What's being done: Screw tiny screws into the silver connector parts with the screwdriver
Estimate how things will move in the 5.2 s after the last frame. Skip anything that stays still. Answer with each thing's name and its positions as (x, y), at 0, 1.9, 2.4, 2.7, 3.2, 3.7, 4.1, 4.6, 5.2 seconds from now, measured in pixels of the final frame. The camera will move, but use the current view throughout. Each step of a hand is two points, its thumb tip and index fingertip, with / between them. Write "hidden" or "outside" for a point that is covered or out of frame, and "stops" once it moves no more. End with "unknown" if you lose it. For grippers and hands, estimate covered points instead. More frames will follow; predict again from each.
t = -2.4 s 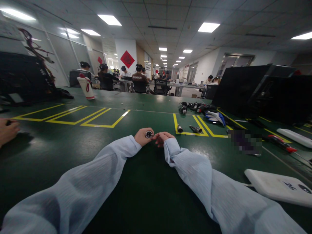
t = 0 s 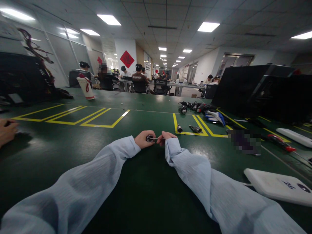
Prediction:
silver connector: (149, 138) (136, 123) (134, 120) (134, 120) (132, 122) (134, 121) (142, 126) (157, 155) hidden
purple-handled screwdriver: (159, 138) hidden (178, 153) (177, 152) (174, 151) (174, 152) (176, 154) (180, 177) (185, 182)
left hand: (155, 143)/(154, 141) (140, 124)/(137, 124) (139, 122)/(135, 121) (140, 120)/(134, 114) (160, 185)/(167, 162) (139, 123)/(133, 113) (145, 129)/(143, 124) (164, 162)/(161, 155) (165, 169)/(162, 169)
right hand: (162, 131)/(159, 138) outside (175, 160)/(175, 160) (176, 155)/(173, 155) (176, 159)/(171, 154) (176, 160)/(171, 155) (176, 158)/(172, 156) (176, 183)/(171, 179) (178, 184)/(179, 186)

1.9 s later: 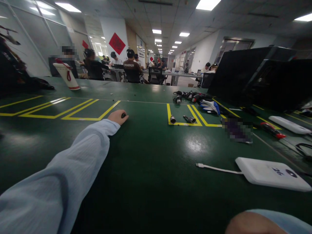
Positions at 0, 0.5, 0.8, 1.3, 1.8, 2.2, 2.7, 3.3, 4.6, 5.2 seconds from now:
silver connector: (123, 115) (122, 112) (121, 111) (114, 113) (122, 113) (129, 118) (139, 152) hidden (141, 147) (138, 143)
purple-handled screwdriver: hidden (168, 146) (168, 145) (165, 144) (165, 145) (167, 148) (167, 173) (173, 178) (170, 159) (166, 154)
left hand: (129, 116)/(126, 116) (129, 113)/(124, 113) (129, 112)/(122, 105) (147, 181)/(156, 156) (128, 115)/(121, 104) (134, 122)/(132, 115) (152, 157)/(149, 150) (153, 165)/(151, 163) (145, 152)/(149, 143) (145, 146)/(146, 136)
right hand: outside (166, 154)/(165, 153) (167, 148)/(164, 148) (167, 152)/(162, 147) (167, 153)/(161, 148) (166, 152)/(162, 149) (162, 181)/(158, 177) (164, 182)/(166, 183) (160, 152)/(161, 163) (158, 148)/(156, 157)

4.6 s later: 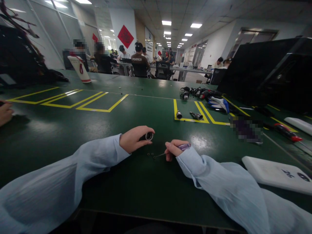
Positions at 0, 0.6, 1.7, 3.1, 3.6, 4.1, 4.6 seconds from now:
purple-handled screwdriver: (175, 150) (171, 145) (164, 149) (164, 149) (168, 155) stops
left hand: (151, 143)/(154, 134) (151, 137)/(152, 128) (151, 135)/(152, 129) (151, 137)/(153, 131) (153, 142)/(155, 135) stops
right hand: (166, 143)/(166, 153) (164, 139)/(162, 147) (155, 144)/(156, 149) (155, 145)/(154, 149) (158, 148)/(158, 155) stops

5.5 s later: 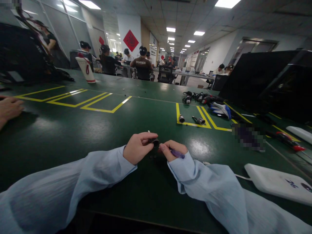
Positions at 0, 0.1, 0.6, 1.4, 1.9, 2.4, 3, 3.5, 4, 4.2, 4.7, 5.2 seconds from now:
left hand: (156, 145)/(159, 136) (156, 144)/(158, 134) (156, 142)/(156, 134) (156, 143)/(157, 136) (155, 142)/(157, 136) (154, 143)/(157, 136) (154, 142)/(157, 136) (154, 143)/(157, 137) (156, 143)/(157, 136) (155, 143)/(156, 136) (152, 140)/(153, 133) (154, 140)/(155, 132)
right hand: (161, 146)/(160, 152) (164, 141)/(162, 147) (164, 142)/(162, 147) (161, 149)/(159, 154) (160, 150)/(159, 154) (160, 150)/(157, 153) (160, 152)/(157, 155) (159, 151)/(157, 155) (159, 152)/(157, 156) (159, 152)/(157, 156) (164, 142)/(165, 156) (164, 143)/(168, 157)

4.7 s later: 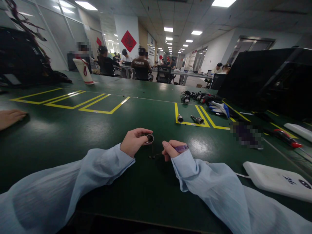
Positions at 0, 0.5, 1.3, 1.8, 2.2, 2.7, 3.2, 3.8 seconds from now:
purple-handled screwdriver: (173, 151) (175, 148) (167, 154) (168, 155) (169, 156) (173, 148) (174, 151) (168, 153)
right hand: (163, 142)/(164, 155) (163, 142)/(167, 156) (158, 151)/(159, 155) (159, 151)/(159, 157) (157, 151)/(158, 162) (162, 142)/(165, 154) (165, 142)/(162, 153) (159, 149)/(159, 153)

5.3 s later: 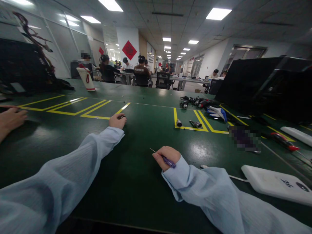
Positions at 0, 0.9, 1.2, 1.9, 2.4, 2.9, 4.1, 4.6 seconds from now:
silver connector: (122, 117) (149, 131) (151, 141) (157, 152) (155, 150) stops
purple-handled screwdriver: (163, 158) (170, 144) (174, 150) (174, 160) (174, 151) (172, 157) (171, 158) (172, 154)
left hand: (126, 119)/(127, 116) (152, 135)/(152, 127) (159, 147)/(154, 141) (159, 153)/(159, 153) stops
right hand: (154, 157)/(155, 160) (174, 139)/(165, 143) (176, 146)/(171, 148) (167, 156)/(164, 161) (171, 144)/(170, 150) (171, 150)/(168, 156) (171, 150)/(167, 156) (172, 148)/(169, 154)

